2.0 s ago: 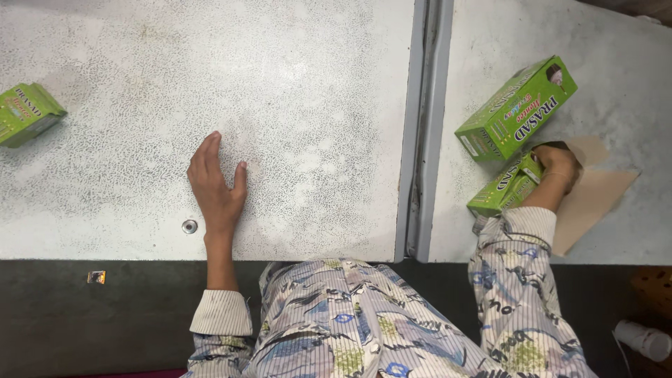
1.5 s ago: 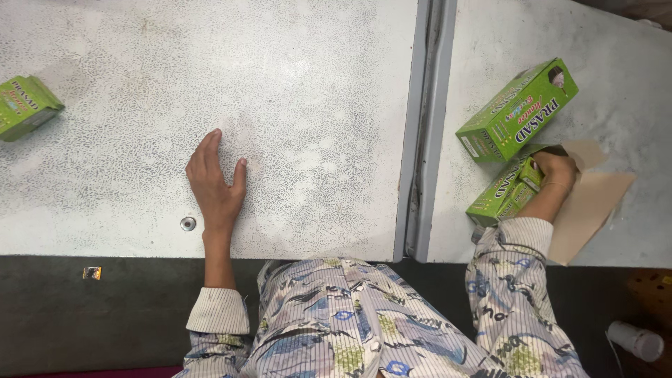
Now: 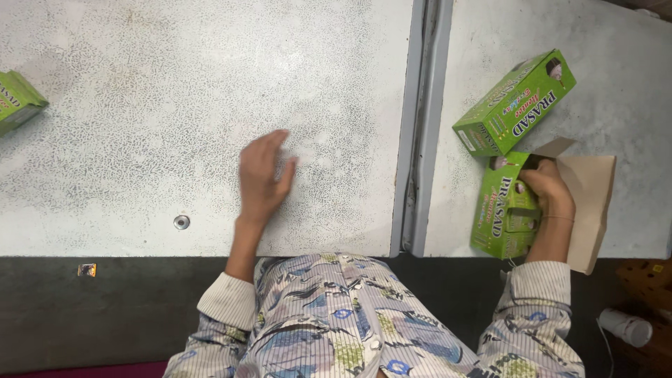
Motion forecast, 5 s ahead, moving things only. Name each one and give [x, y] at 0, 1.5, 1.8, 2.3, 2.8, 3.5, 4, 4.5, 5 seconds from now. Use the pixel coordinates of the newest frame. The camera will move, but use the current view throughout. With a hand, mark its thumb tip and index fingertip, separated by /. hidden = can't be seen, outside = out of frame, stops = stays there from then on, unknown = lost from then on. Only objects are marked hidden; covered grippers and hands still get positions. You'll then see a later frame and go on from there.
open green Prasad carton: [517, 206] [422, 156] [422, 156] [422, 156] [422, 156] [420, 152] [456, 141] stops
small green Prasad box: hidden [381, 146] [334, 167] [326, 175] [337, 189] [350, 194] [393, 159] [343, 137] [343, 127]
small green Prasad box: hidden hidden [398, 155] [398, 155] [398, 155] [383, 156] [445, 132] [360, 150] [350, 153]
left hand: [296, 159]/[286, 134] [339, 143]/[339, 129] [338, 163]/[331, 135] [328, 170]/[321, 138] [327, 170]/[329, 144] [363, 187]/[351, 142] [404, 155]/[391, 111] [338, 129]/[344, 111] [354, 162]/[335, 111]
right hand: [510, 169]/[513, 160] [371, 186]/[396, 116] [367, 190]/[375, 137] [396, 209]/[404, 153] [356, 204]/[371, 151] [381, 180]/[379, 143] [429, 152]/[442, 112] [349, 178]/[348, 122] [343, 198]/[375, 108]

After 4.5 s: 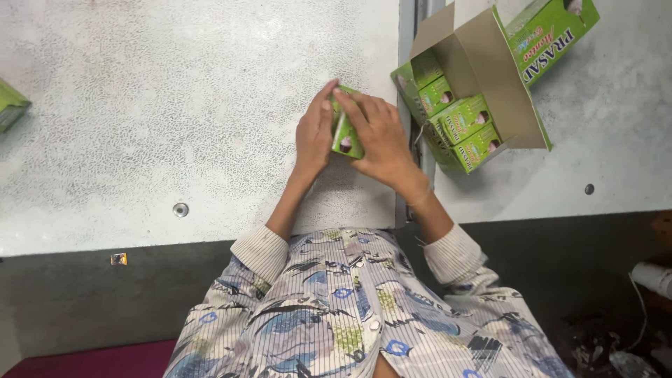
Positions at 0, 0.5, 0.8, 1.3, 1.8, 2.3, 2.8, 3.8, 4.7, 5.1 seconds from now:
open green Prasad carton: [462, 105] [462, 105] [469, 113] [489, 111] [486, 112] [485, 111] [487, 113] [492, 113] [521, 115] [522, 114]
small green Prasad box: [336, 110] [336, 99] [334, 97] [338, 93] [337, 94] stops
small green Prasad box: [349, 126] [339, 129] [337, 128] [344, 125] [339, 128] [333, 131] stops
pair of small green Prasad boxes: [435, 94] [435, 94] [435, 94] [435, 94] hidden hidden hidden hidden [504, 80] [503, 82]
left hand: [330, 102]/[337, 81] [349, 138]/[326, 82] [346, 135]/[321, 81] [349, 133]/[323, 77] [346, 135]/[322, 81] [347, 136]/[323, 82] [345, 137]/[328, 85] [344, 137]/[328, 86] [343, 138]/[329, 90] [342, 138]/[331, 91]
right hand: [345, 155]/[338, 94] [340, 177]/[368, 76] [364, 166]/[419, 92] [452, 142]/[472, 118] [453, 118]/[458, 79] [451, 116]/[451, 92] [451, 111]/[447, 90] [467, 110]/[459, 75] [493, 97]/[503, 97] [491, 118]/[502, 104]

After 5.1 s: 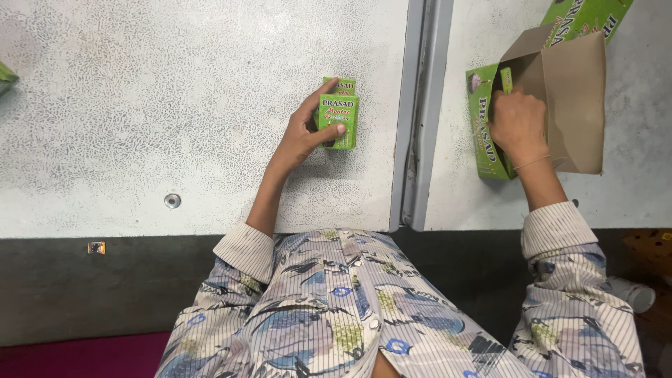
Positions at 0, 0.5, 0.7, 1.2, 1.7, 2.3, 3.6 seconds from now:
open green Prasad carton: [520, 116] [519, 118] [519, 118] [518, 120] [518, 120] [530, 112] [619, 144]
small green Prasad box: [339, 88] [340, 90] [340, 90] [336, 89] [311, 83] [313, 77] [351, 83]
small green Prasad box: [337, 121] [337, 122] [336, 122] [329, 121] [314, 116] [318, 111] [358, 116]
pair of small green Prasad boxes: [506, 82] [521, 82] [529, 79] [565, 69] [378, 114] [385, 122] [385, 122]
left hand: [345, 130]/[335, 82] [344, 131]/[336, 84] [345, 131]/[336, 83] [339, 128]/[328, 82] [326, 124]/[298, 73] [331, 118]/[300, 69] [368, 125]/[342, 71]
right hand: [489, 118]/[501, 105] [497, 110]/[507, 104] [516, 103]/[516, 100] [523, 117]/[527, 110] [367, 155]/[376, 137] [444, 134]/[451, 114] [412, 159]/[444, 105]

